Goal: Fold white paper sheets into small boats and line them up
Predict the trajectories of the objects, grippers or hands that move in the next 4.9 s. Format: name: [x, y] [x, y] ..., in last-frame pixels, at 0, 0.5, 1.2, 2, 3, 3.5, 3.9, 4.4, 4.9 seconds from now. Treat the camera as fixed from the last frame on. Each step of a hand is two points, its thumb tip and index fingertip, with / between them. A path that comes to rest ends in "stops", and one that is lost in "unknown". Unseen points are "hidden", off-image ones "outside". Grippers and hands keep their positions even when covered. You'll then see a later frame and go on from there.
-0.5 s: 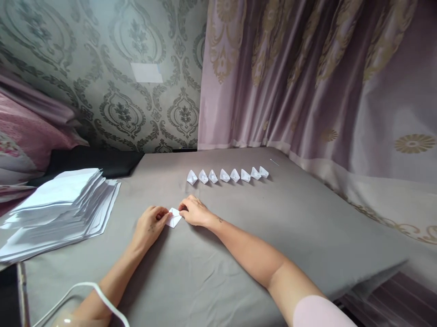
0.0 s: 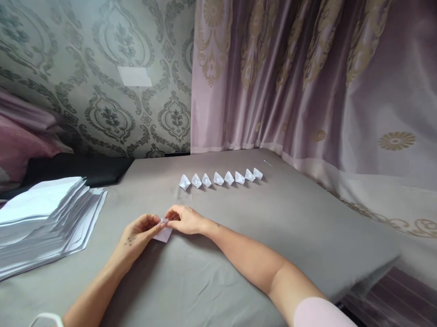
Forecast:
folded white paper boat: [163, 232] [153, 223] [155, 218] [158, 213] [162, 220] stops
left hand: [165, 224]/[160, 223] [156, 215]/[158, 218] [160, 217]/[158, 216] [154, 216]/[154, 218] [152, 223]/[153, 228] [152, 223]/[154, 222] [153, 234]/[163, 232] [155, 225]/[159, 226] [161, 222]/[156, 223]
right hand: [166, 226]/[165, 222] [151, 229]/[159, 226] [159, 216]/[163, 216] [164, 214]/[163, 210] [169, 216]/[174, 221] [170, 216]/[175, 218] [170, 222]/[162, 225] [171, 225]/[165, 230] [163, 220]/[163, 217]

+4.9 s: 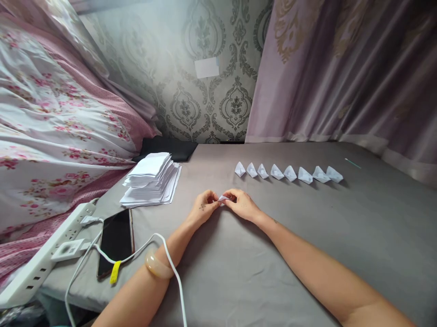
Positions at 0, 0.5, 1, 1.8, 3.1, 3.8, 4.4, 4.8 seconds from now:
folded white paper boat: [223, 199] [220, 194] [217, 185] [220, 185] [219, 190] [221, 201] [221, 197] [228, 201]
left hand: [222, 201]/[218, 201] [220, 193]/[220, 195] [216, 189]/[215, 189] [219, 190]/[218, 190] [221, 194]/[218, 186] [223, 194]/[221, 198] [220, 193]/[217, 194] [223, 202]/[225, 194]
right hand: [224, 200]/[223, 198] [229, 186]/[228, 184] [223, 192]/[217, 188] [221, 188]/[220, 188] [222, 192]/[223, 190] [220, 196]/[222, 200] [221, 194]/[221, 199] [229, 197]/[227, 202]

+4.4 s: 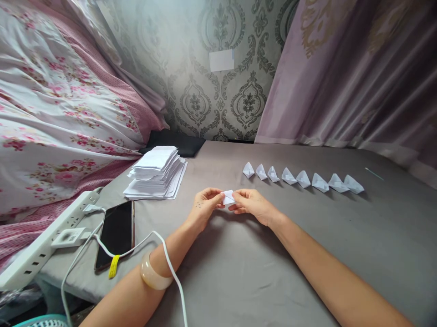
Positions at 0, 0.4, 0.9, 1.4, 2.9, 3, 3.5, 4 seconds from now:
folded white paper boat: [229, 198] [235, 203] [234, 208] [232, 207] stops
left hand: [228, 194]/[224, 195] [230, 204]/[233, 195] [229, 211]/[232, 211] [230, 210]/[230, 212] [227, 204]/[226, 208] stops
right hand: [229, 195]/[228, 200] [237, 198]/[234, 204] [235, 200]/[232, 202] [239, 212]/[235, 215] [238, 204]/[239, 210] [238, 203]/[239, 210] [237, 202]/[236, 206] [236, 203]/[235, 206]

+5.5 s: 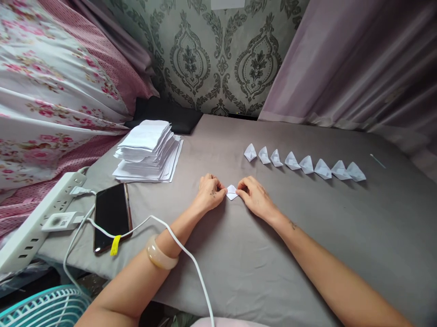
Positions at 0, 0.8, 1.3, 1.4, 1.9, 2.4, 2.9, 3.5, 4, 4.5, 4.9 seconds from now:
folded white paper boat: [231, 192] [230, 191] [235, 194] [236, 196] [237, 180] [236, 187] [234, 190] stops
left hand: [225, 189]/[224, 192] [223, 188]/[224, 191] [229, 194]/[229, 195] [231, 195]/[231, 195] [236, 187]/[233, 186] [232, 190]/[235, 192] [230, 193]/[229, 196] [229, 190]/[226, 194] [228, 191]/[227, 191] [232, 191]/[230, 193] [235, 185]/[228, 197]
right hand: [239, 190]/[238, 191] [243, 201]/[229, 194] [245, 193]/[235, 186] [244, 194]/[234, 188] [237, 183]/[233, 182] [240, 190]/[237, 195] [239, 194]/[237, 197] [240, 192]/[241, 199] [239, 192]/[240, 190] [238, 192]/[238, 192] [237, 191]/[239, 188]

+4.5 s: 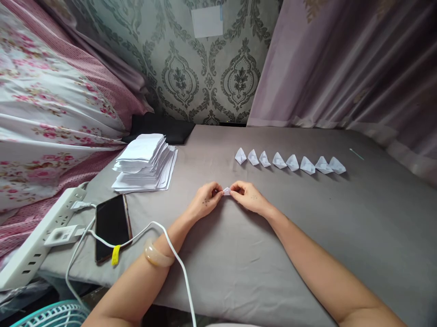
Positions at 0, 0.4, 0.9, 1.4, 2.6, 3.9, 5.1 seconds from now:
right hand: [230, 192]/[230, 193] [228, 191]/[230, 188] [225, 191]/[230, 202] [226, 191]/[227, 197] [230, 194]/[225, 190] [235, 192]/[231, 192] [236, 196]/[231, 200]

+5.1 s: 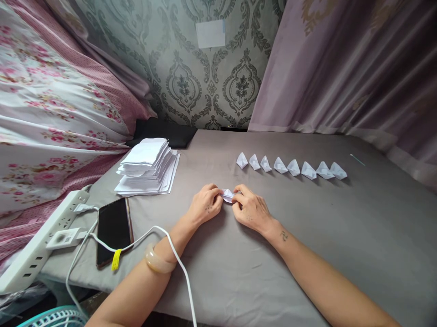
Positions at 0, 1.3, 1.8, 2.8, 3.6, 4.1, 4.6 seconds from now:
folded white paper boat: [228, 196] [223, 189] [225, 193] [219, 191] [218, 196] stops
left hand: [219, 195]/[225, 196] [220, 192]/[226, 185] [222, 194]/[229, 187] [214, 192]/[220, 184] [218, 189]/[217, 183] [219, 188]/[218, 186] [222, 188]/[219, 187]
right hand: [238, 201]/[233, 204] [229, 193]/[228, 197] [228, 195]/[228, 200] [226, 201]/[221, 200] [224, 206]/[220, 210] stops

